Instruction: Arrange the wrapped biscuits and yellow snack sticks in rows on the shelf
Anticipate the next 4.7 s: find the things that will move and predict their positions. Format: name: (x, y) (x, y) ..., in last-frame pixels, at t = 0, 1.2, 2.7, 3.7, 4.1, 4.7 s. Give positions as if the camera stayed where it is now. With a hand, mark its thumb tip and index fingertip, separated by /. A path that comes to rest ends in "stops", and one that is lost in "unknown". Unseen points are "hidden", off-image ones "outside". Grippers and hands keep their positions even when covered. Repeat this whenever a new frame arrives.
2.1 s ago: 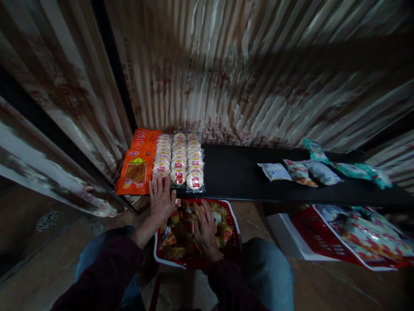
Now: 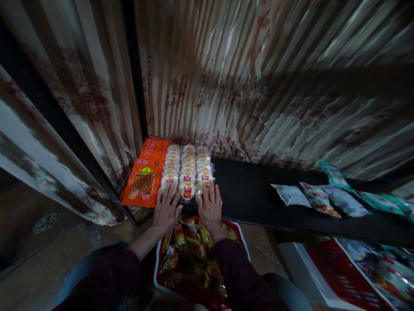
left hand: (180, 206)/(181, 190) (147, 171)/(139, 162) (147, 169)/(143, 163) (152, 172)/(153, 164) (154, 169)/(153, 163) (155, 168)/(154, 163)
right hand: (200, 197)/(203, 185) (151, 178)/(152, 164) (148, 187)/(149, 171) (157, 171)/(155, 162) (157, 166)/(157, 159) (157, 154)/(161, 145)

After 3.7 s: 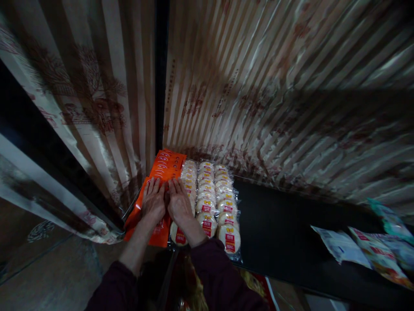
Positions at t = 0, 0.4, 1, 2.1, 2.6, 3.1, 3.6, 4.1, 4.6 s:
right hand: (170, 195)/(168, 183) (170, 188)/(170, 177) (170, 171)/(175, 160) (172, 160)/(172, 155) (172, 166)/(169, 166) unknown

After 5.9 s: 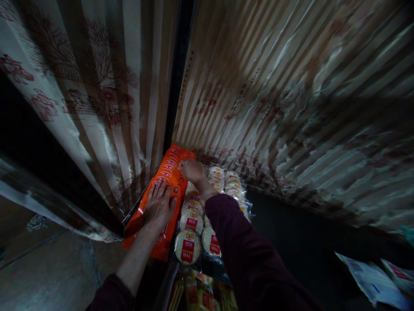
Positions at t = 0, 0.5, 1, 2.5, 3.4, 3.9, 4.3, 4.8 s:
left hand: (174, 198)/(172, 187) (172, 200)/(172, 188) (172, 200)/(168, 187) (169, 216)/(167, 198) (165, 244)/(163, 222) (178, 295)/(189, 275) outside outside
right hand: (182, 167)/(181, 169) (182, 166)/(180, 165) (178, 184)/(175, 175) outside outside outside outside outside

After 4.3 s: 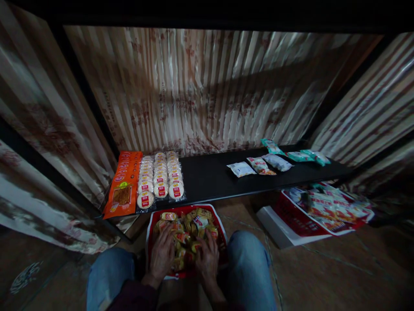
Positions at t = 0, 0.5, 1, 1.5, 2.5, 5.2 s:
left hand: (168, 243)/(176, 232) (174, 255)/(174, 239) (178, 254)/(178, 241) (180, 258)/(183, 247) unknown
right hand: (203, 250)/(197, 239) (198, 250)/(196, 239) (194, 250)/(191, 234) (191, 249)/(188, 237) (199, 250)/(200, 242) (203, 249)/(199, 243)

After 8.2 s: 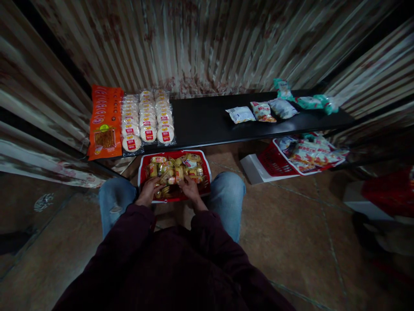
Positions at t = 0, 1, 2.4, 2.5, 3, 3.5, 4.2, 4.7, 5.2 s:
left hand: (160, 179)/(159, 178) (161, 181)/(160, 175) (164, 189)/(167, 178) (160, 185)/(161, 176) (160, 183)/(161, 175) (162, 175)/(158, 170) (159, 177)/(160, 172) (163, 177)/(165, 174) (155, 148)/(156, 138)

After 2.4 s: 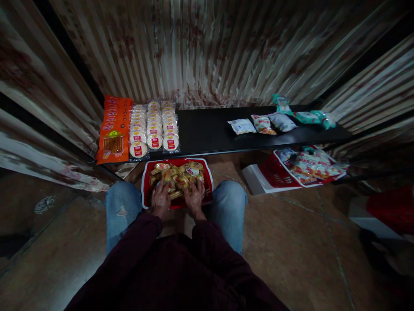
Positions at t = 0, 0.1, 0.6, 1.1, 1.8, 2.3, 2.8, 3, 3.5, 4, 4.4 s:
left hand: (167, 195)/(170, 184) (163, 191)/(164, 182) (163, 189)/(164, 181) (165, 181)/(162, 176) (163, 184)/(163, 178) (167, 183)/(168, 180) (161, 155)/(163, 146) (158, 143)/(156, 133) (151, 145)/(145, 134) stops
right hand: (187, 188)/(189, 183) (187, 189)/(189, 183) (185, 189)/(186, 184) (180, 192)/(179, 188) (179, 193)/(176, 190) (179, 185)/(176, 180) (178, 148)/(177, 138) (169, 136)/(166, 127) (153, 132)/(151, 124) (152, 134)/(151, 126) (157, 130)/(158, 120)

